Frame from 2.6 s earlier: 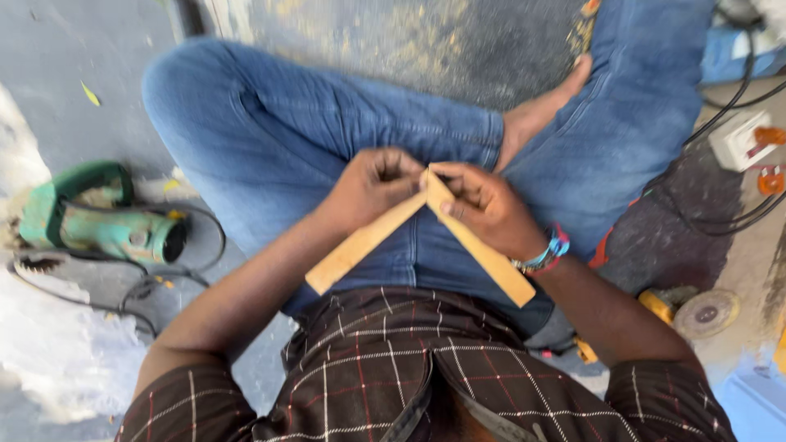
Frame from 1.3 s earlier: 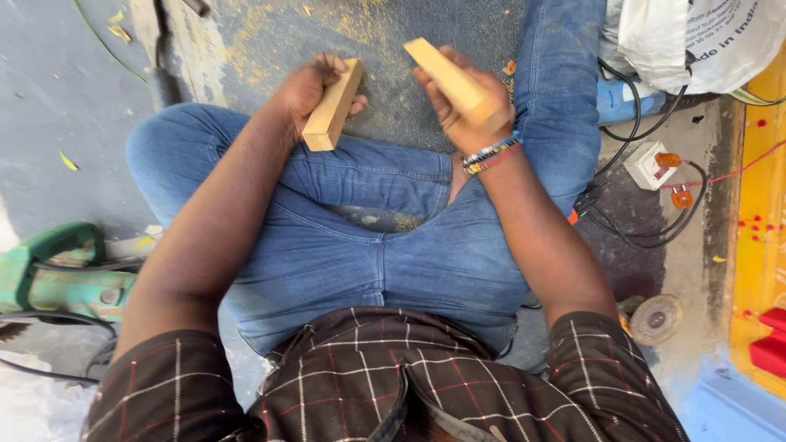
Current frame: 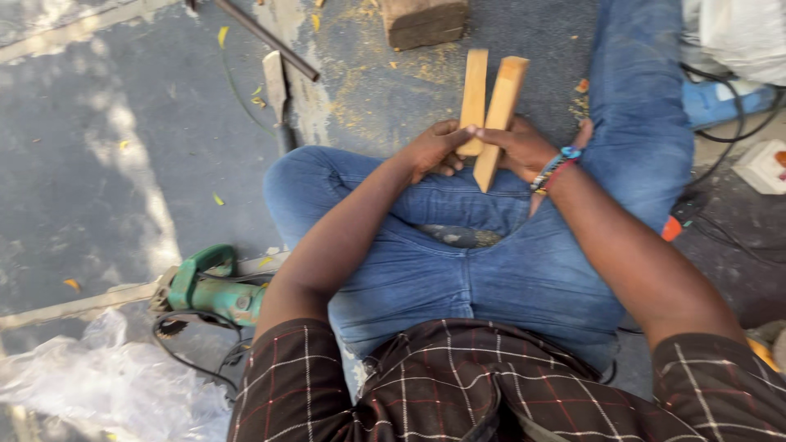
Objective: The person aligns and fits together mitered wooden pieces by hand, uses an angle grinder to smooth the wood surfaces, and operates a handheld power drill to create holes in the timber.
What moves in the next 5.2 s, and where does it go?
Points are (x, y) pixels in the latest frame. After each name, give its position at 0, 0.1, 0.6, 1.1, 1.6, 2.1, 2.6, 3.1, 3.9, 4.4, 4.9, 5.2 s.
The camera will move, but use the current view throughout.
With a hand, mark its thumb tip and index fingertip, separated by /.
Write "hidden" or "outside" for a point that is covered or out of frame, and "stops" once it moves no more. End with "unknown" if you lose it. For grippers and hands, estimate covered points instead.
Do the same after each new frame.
mitered light wooden piece: (473, 102) (477, 101) (473, 117) (466, 81) (432, 82) (430, 82) (431, 82) (434, 88) (432, 88) (433, 80) (406, 189) (422, 300)
mitered light wooden piece: (500, 123) (497, 126) (483, 128) (548, 71) (524, 77) (526, 85) (527, 89) (525, 94) (527, 93) (542, 87) (687, 238) (640, 340)
left hand: (465, 120)/(468, 137) (470, 128)/(470, 136) (474, 146)/(464, 125) (464, 125)/(475, 119) (466, 124)/(465, 117) (466, 123)/(464, 114) (469, 122)/(463, 117) (470, 121)/(463, 125) (470, 120)/(466, 127) (477, 129)/(470, 126) (501, 197)/(510, 184) (521, 258)/(535, 227)
right hand: (482, 132)/(474, 124) (477, 139)/(470, 124) (480, 144)/(483, 127) (534, 102)/(527, 86) (498, 114)/(513, 86) (499, 114)/(511, 96) (498, 114)/(511, 100) (500, 115)/(509, 105) (499, 116)/(510, 106) (506, 119)/(522, 99) (545, 204)/(567, 166) (621, 334)/(646, 296)

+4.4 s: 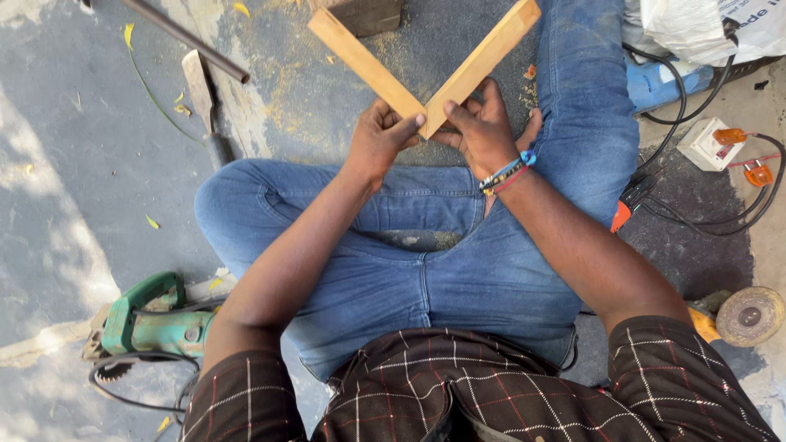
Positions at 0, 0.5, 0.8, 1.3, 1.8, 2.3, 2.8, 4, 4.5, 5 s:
mitered light wooden piece: (366, 69) (344, 208) (370, 344) (370, 373) (357, 377) (369, 125) (368, 133) (372, 135) (381, 137) (393, 124)
mitered light wooden piece: (481, 65) (633, 222) (594, 349) (564, 366) (584, 363) (517, 109) (483, 114) (460, 127) (453, 127) (436, 123)
left hand: (421, 117)/(413, 113) (447, 202)/(453, 189) (470, 277)/(480, 245) (461, 325)/(477, 283) (466, 313)/(485, 268) (436, 178)/(438, 170) (422, 171)/(423, 166) (396, 152)/(411, 161) (402, 148)/(418, 169) (393, 136)/(413, 169)
right hand: (448, 103)/(463, 79) (495, 199)/(511, 157) (577, 341)/(596, 306) (578, 384)/(598, 361) (569, 353)/(601, 322) (466, 166)/(495, 119) (448, 156)/(465, 130) (461, 141)/(445, 140) (452, 142)/(440, 144) (436, 137)/(430, 120)

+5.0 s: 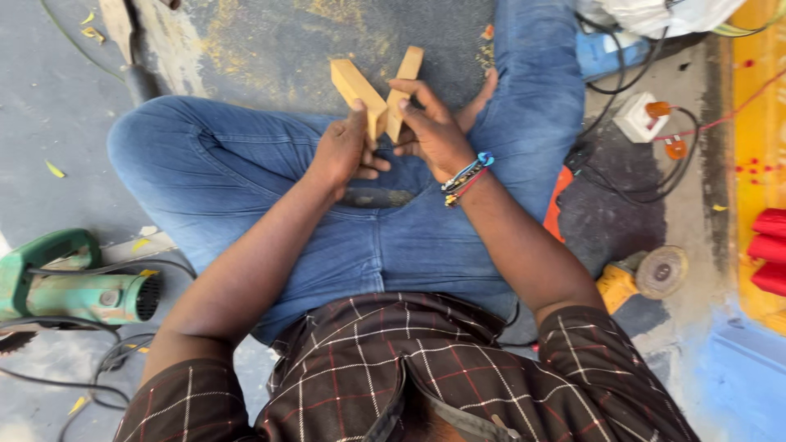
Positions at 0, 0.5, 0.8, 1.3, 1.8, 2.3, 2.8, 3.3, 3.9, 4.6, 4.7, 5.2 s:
mitered light wooden piece: (357, 93) (375, 86) (358, 13) (370, 47) (369, 54) (357, 70) (360, 76) (361, 75) (352, 69) (357, 59) (360, 60) (357, 69)
mitered light wooden piece: (403, 92) (408, 88) (394, 13) (408, 36) (403, 48) (405, 69) (407, 74) (407, 74) (411, 77) (417, 87) (414, 89) (422, 74)
left hand: (358, 106)/(380, 142) (370, 91)/(353, 91) (354, 30)/(346, 1) (376, 64)/(370, 9) (380, 63)/(369, 17) (370, 57)/(362, 16) (372, 55)/(365, 17) (372, 57)/(366, 17) (374, 66)/(371, 34) (371, 48)/(373, 40) (371, 49)/(371, 44) (371, 37)/(368, 25)
right hand: (403, 107)/(396, 90) (415, 77)/(402, 68) (409, 15)/(393, 11) (408, 62)/(410, 10) (397, 74)/(400, 8) (392, 77)/(400, 3) (394, 74)/(403, 2) (393, 74)/(404, 3) (397, 85)/(394, 19) (390, 69)/(382, 34) (389, 70)/(380, 38) (389, 56)/(387, 31)

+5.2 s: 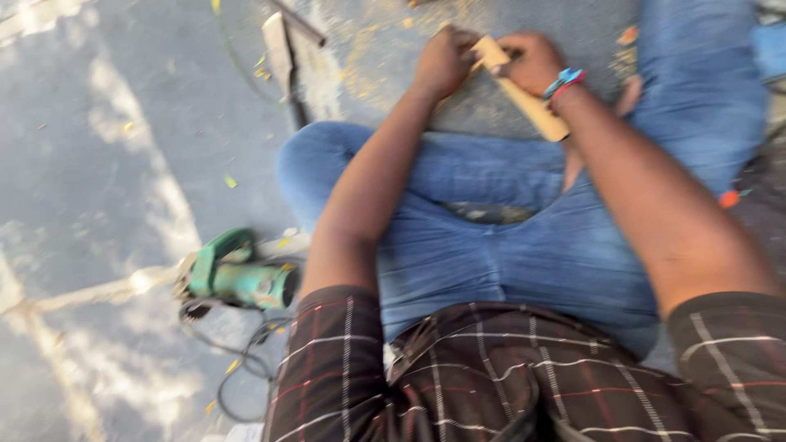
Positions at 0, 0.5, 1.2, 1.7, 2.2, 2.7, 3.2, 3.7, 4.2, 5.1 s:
mitered light wooden piece: (457, 83) (476, 74) (474, 72) (479, 72) (474, 65) (469, 77) (469, 80) (470, 80) (456, 74) (425, 91)
mitered light wooden piece: (521, 90) (524, 102) (496, 76) (497, 76) (494, 67) (505, 111) (506, 112) (485, 84) (480, 78) (480, 70)
left hand: (475, 54)/(474, 43) (484, 63)/(486, 51) (477, 83)/(483, 48) (479, 83)/(486, 50) (474, 79)/(479, 52) (473, 90)/(476, 56) (473, 97)/(474, 60) (475, 92)/(474, 65) (464, 85)/(467, 53) (457, 84)/(459, 47)
right hand: (490, 72)/(491, 49) (496, 80)/(496, 58) (490, 83)/(493, 50) (492, 83)/(495, 52) (488, 76)/(490, 47) (479, 91)/(482, 66) (477, 93)/(481, 66) (485, 92)/(486, 64) (474, 86)/(473, 56) (471, 80)/(471, 50)

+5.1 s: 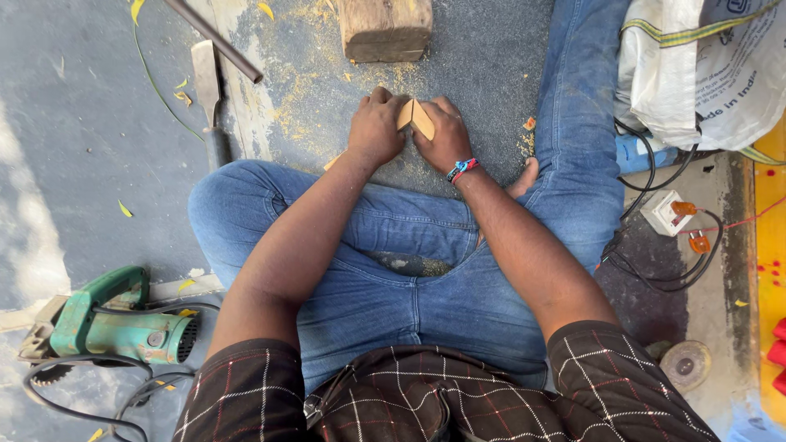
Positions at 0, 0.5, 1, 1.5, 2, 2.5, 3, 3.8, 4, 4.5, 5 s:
mitered light wooden piece: (372, 135) (372, 139) (373, 139) (404, 120) (373, 139) (410, 122) (383, 145) (374, 147) stops
mitered light wooden piece: (425, 124) (439, 148) (426, 127) (441, 147) (425, 127) (440, 153) (449, 163) (448, 153) stops
left hand: (403, 133)/(407, 100) (406, 133)/(410, 105) (405, 130)/(409, 103) (405, 131)/(411, 104) (405, 131)/(412, 105) (407, 130)/(414, 104) (409, 117)/(408, 117) (414, 110)/(399, 109) (412, 108)/(400, 106) (405, 109)/(393, 104) (399, 110)/(395, 103)
right hand: (416, 131)/(418, 105) (415, 132)/(418, 109) (417, 132)/(418, 104) (417, 132)/(418, 106) (418, 132)/(420, 105) (422, 132)/(420, 112) (427, 121)/(427, 120) (421, 110)/(419, 108) (420, 109)/(420, 107) (421, 111)/(422, 109) (428, 112)/(427, 111)

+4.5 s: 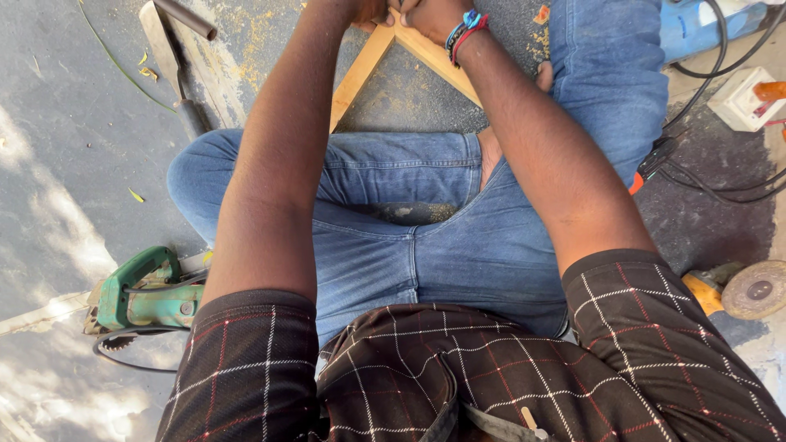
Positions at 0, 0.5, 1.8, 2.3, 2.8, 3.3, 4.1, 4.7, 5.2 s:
mitered light wooden piece: (360, 72) (363, 74) (365, 32) (372, 19) (364, 12) outside (339, 2) (346, 1) (346, 2)
mitered light wooden piece: (442, 63) (443, 62) (465, 18) outside outside outside outside stops
left hand: (391, 21)/(378, 19) (384, 23)/(378, 16) (361, 50)/(367, 50) (402, 51)/(365, 45) (392, 52)/(366, 12) (388, 49)/(349, 3) (392, 42)/(354, 12) (393, 40)/(351, 7) (393, 43)/(347, 2)
right hand: (403, 17)/(406, 14) (408, 15)/(406, 14) (472, 19)/(449, 7) (462, 2)/outside (436, 35)/(435, 4) (426, 43)/(427, 12) (425, 39)/(423, 19) (427, 38)/(424, 18) (428, 38)/(427, 12)

